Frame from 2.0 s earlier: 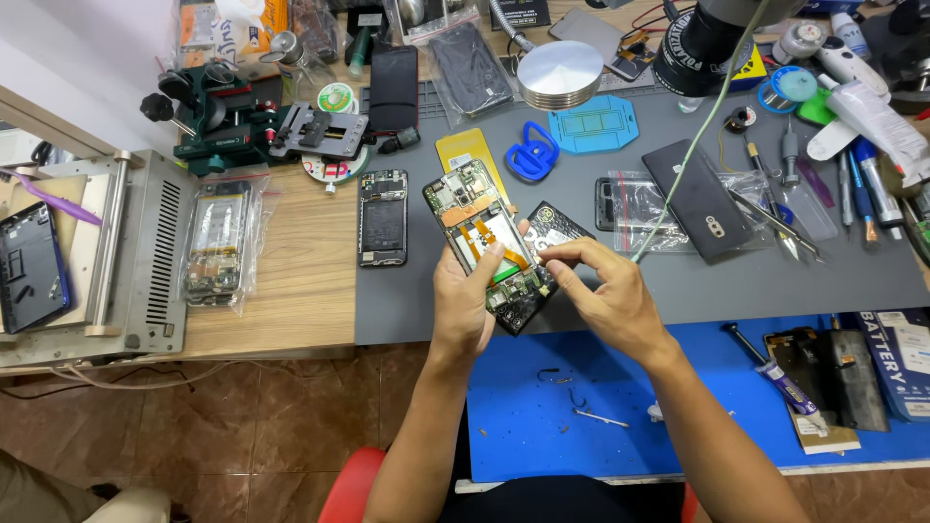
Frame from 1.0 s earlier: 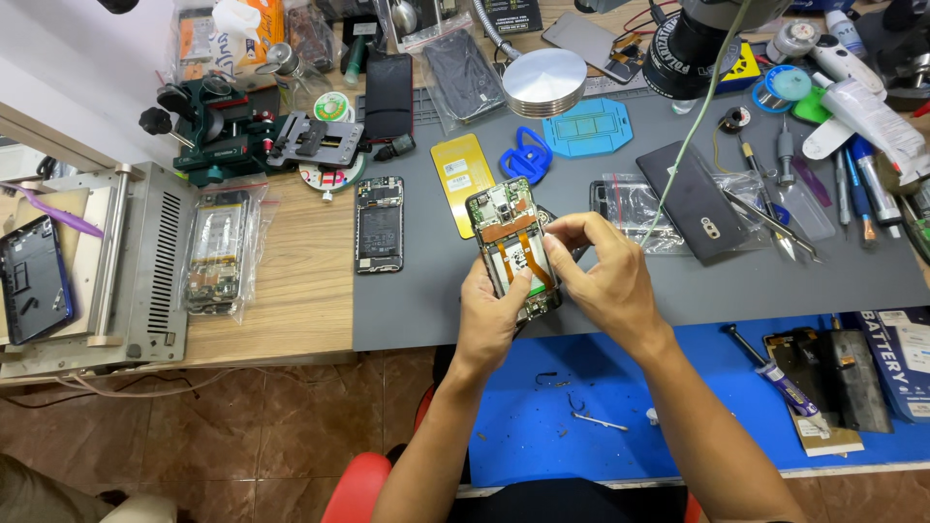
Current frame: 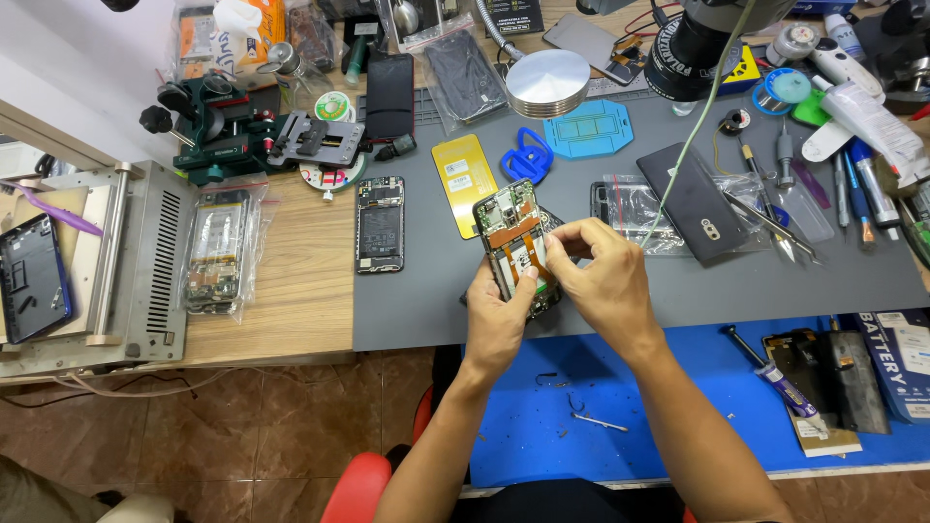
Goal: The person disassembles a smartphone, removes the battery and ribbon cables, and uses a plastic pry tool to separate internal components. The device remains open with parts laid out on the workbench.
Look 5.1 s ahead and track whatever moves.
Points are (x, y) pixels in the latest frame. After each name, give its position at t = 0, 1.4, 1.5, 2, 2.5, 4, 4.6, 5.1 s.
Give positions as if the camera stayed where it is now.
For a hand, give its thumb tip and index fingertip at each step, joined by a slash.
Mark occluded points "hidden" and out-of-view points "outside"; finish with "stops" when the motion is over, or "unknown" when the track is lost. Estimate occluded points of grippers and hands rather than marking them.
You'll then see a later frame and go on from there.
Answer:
opened smartphone with exposed battery: (516, 250) (500, 243) (505, 238) (513, 241) (485, 243) (484, 238) (494, 244) (495, 247)
left hand: (534, 273)/(531, 249) (561, 281)/(516, 243) (561, 281)/(522, 245) (550, 275)/(532, 240) (522, 267)/(504, 231) (511, 264)/(513, 229) (529, 264)/(527, 239) (530, 269)/(526, 244)
right hand: (549, 246)/(552, 252) (550, 269)/(550, 262) (546, 269)/(550, 263) (560, 265)/(562, 266) (542, 277)/(544, 279) (564, 274)/(559, 275) (559, 277)/(553, 279) (558, 279)/(552, 278)

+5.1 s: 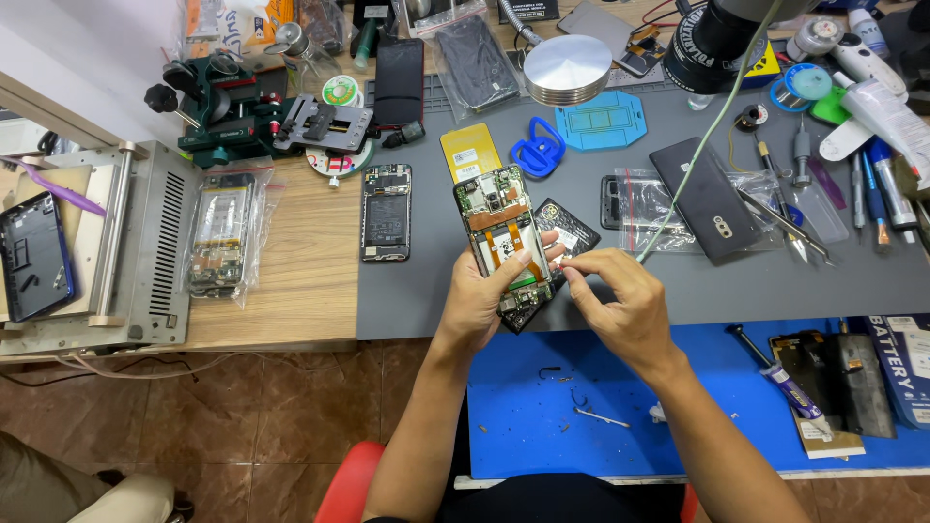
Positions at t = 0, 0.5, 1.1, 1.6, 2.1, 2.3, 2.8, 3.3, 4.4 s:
opened smartphone with exposed battery: (503, 240) (503, 237) (516, 240) (502, 238) (500, 238) (502, 242) (527, 266) (519, 262) (528, 261)
blue-handled pry tool: (790, 214) (790, 214) (790, 214) (790, 214) (790, 214) (790, 214) (799, 214) (821, 212) (603, 282)
left hand: (538, 263)/(534, 237) (535, 257)/(531, 233) (544, 260)/(544, 240) (536, 250)/(531, 230) (536, 262)/(528, 230) (533, 263)/(528, 231) (559, 291)/(559, 259) (560, 281)/(556, 260) (578, 279)/(560, 255)
right hand: (566, 273)/(560, 273) (575, 271)/(570, 270) (561, 274)/(565, 268) (553, 283)/(552, 283) (550, 279)/(552, 286) (587, 264)/(583, 268) (818, 219)/(812, 210) (839, 230)/(854, 216) (578, 276)/(588, 281)

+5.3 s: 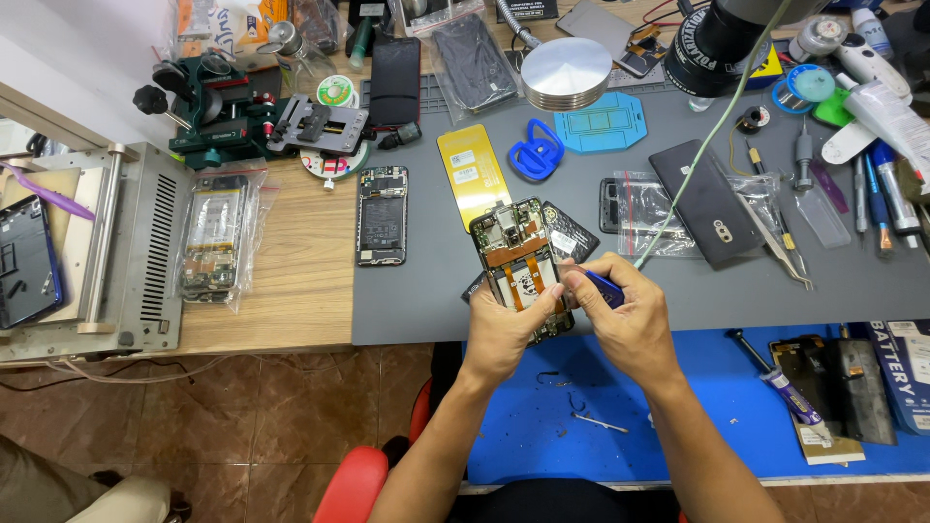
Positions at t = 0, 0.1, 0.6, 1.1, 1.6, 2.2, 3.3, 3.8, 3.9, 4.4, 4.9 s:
opened smartphone with exposed battery: (520, 270) (521, 270) (521, 274) (519, 275) (527, 281) (519, 276) (500, 266) (515, 273) (515, 274) (507, 268) (495, 263)
blue-handled pry tool: (600, 288) (600, 286) (602, 285) (624, 275) (596, 276) (608, 266) hidden (591, 270) (589, 269) (573, 269) (595, 269)
left hand: (570, 291)/(556, 264) (572, 294)/(555, 265) (575, 298)/(557, 269) (575, 297)/(569, 272) (573, 309)/(569, 291) (560, 288)/(560, 264) (545, 279)/(537, 249) (549, 281)/(538, 256) (550, 283)/(539, 257) (543, 268)/(532, 257) (531, 259)/(525, 246)
right hand: (568, 278)/(568, 289) (568, 278)/(568, 288) (569, 278)/(569, 293) (605, 265)/(613, 244) (564, 279)/(564, 274) (582, 263)/(583, 264) (552, 292)/(546, 288) (557, 276)/(574, 233) (555, 272)/(577, 230) (544, 278)/(562, 231) (578, 279)/(592, 231)

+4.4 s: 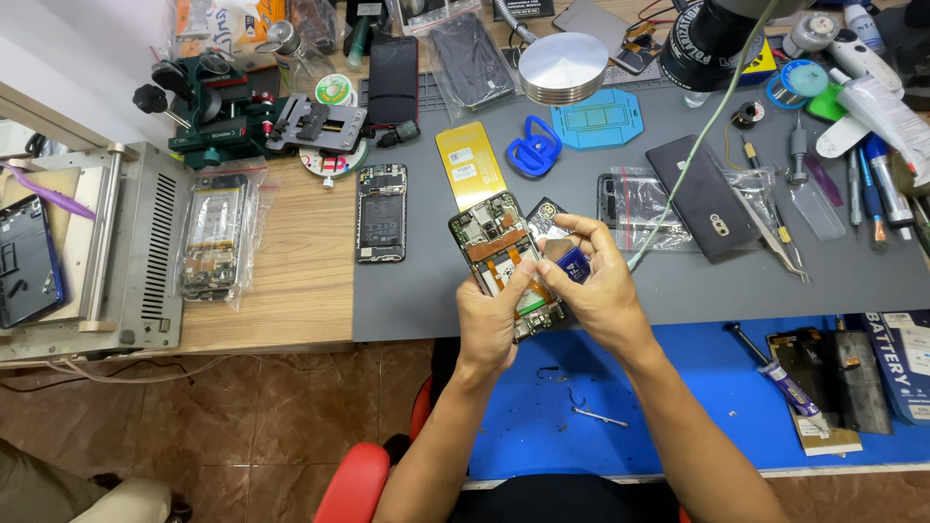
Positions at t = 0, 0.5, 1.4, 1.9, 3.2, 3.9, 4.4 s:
opened smartphone with exposed battery: (506, 263) (494, 258) (526, 274) (523, 274) (511, 258) (503, 257) (512, 271)
blue-handled pry tool: (571, 263) (592, 264) (670, 289) stops
left hand: (542, 263)/(531, 252) (530, 253)/(524, 241) (543, 281)/(548, 265) (554, 283)/(558, 266) (481, 266)/(523, 228) (465, 264)/(520, 225) (543, 282)/(543, 251)
right hand: (543, 273)/(560, 226) (576, 273)/(590, 226) (561, 276)/(554, 283) (556, 274)/(551, 281) (514, 315)/(546, 258) (547, 297)/(557, 261) (556, 290)/(546, 282)

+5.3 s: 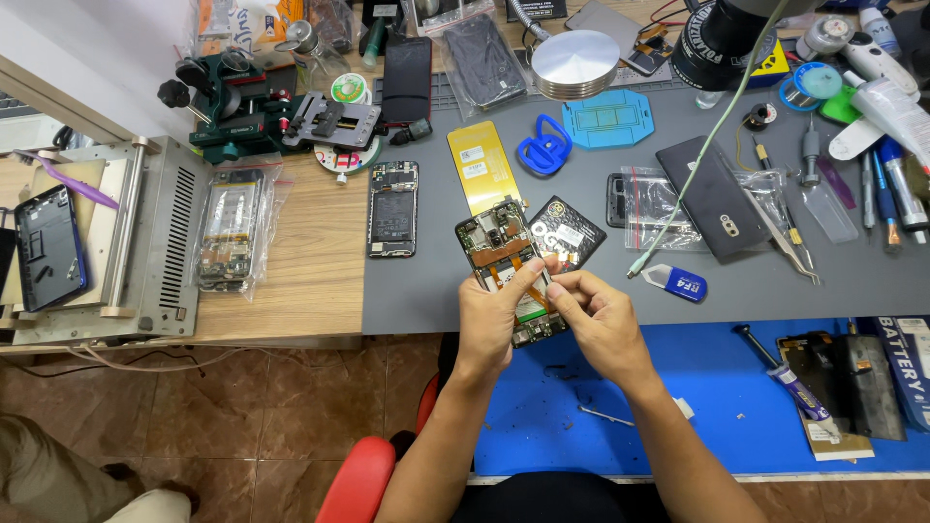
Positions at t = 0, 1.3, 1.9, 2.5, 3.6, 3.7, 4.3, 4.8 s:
opened smartphone with exposed battery: (511, 272) (570, 362) (534, 274) (542, 260) (528, 243) (524, 240) (499, 240) (520, 238)
left hand: (554, 267)/(545, 258) (516, 311)/(578, 349) (521, 291)/(526, 256) (514, 257)/(523, 237) (554, 230)/(523, 196) (535, 227)/(536, 189) (461, 233)/(529, 184) (508, 231)/(522, 177)
right hand: (555, 296)/(542, 291) (578, 337)/(572, 344) (594, 274)/(593, 240) (595, 288)/(586, 257) (547, 297)/(546, 267) (545, 306)/(541, 271) (580, 298)/(566, 286) (520, 317)/(540, 260)

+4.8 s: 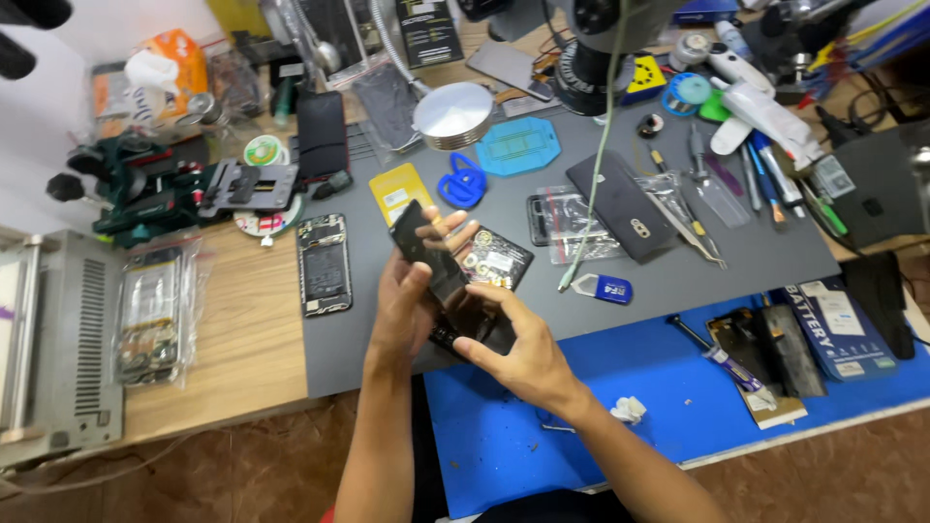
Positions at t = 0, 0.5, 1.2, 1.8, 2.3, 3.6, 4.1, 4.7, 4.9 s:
opened smartphone with exposed battery: (443, 276) (447, 269) (495, 267) (488, 285) (485, 278) (348, 317) (303, 321) (344, 295) (364, 287)
loose orange ribbon cable: (487, 275) (487, 275) hidden hidden hidden (488, 278) (414, 253) hidden hidden
left hand: (425, 274)/(436, 217) (392, 256)/(458, 221) (482, 286)/(453, 247) (476, 291)/(474, 262) (421, 289)/(471, 264) (323, 327)/(356, 288) (271, 338)/(303, 294) (355, 310)/(355, 267) (381, 305)/(363, 261)
right hand: (458, 352)/(469, 293) (452, 345)/(476, 289) (560, 290)/(516, 274) (537, 301)/(508, 299) (510, 317)/(503, 303) (518, 288)/(517, 271) (436, 291)/(435, 282) (406, 338)/(412, 328) (419, 334)/(425, 324)

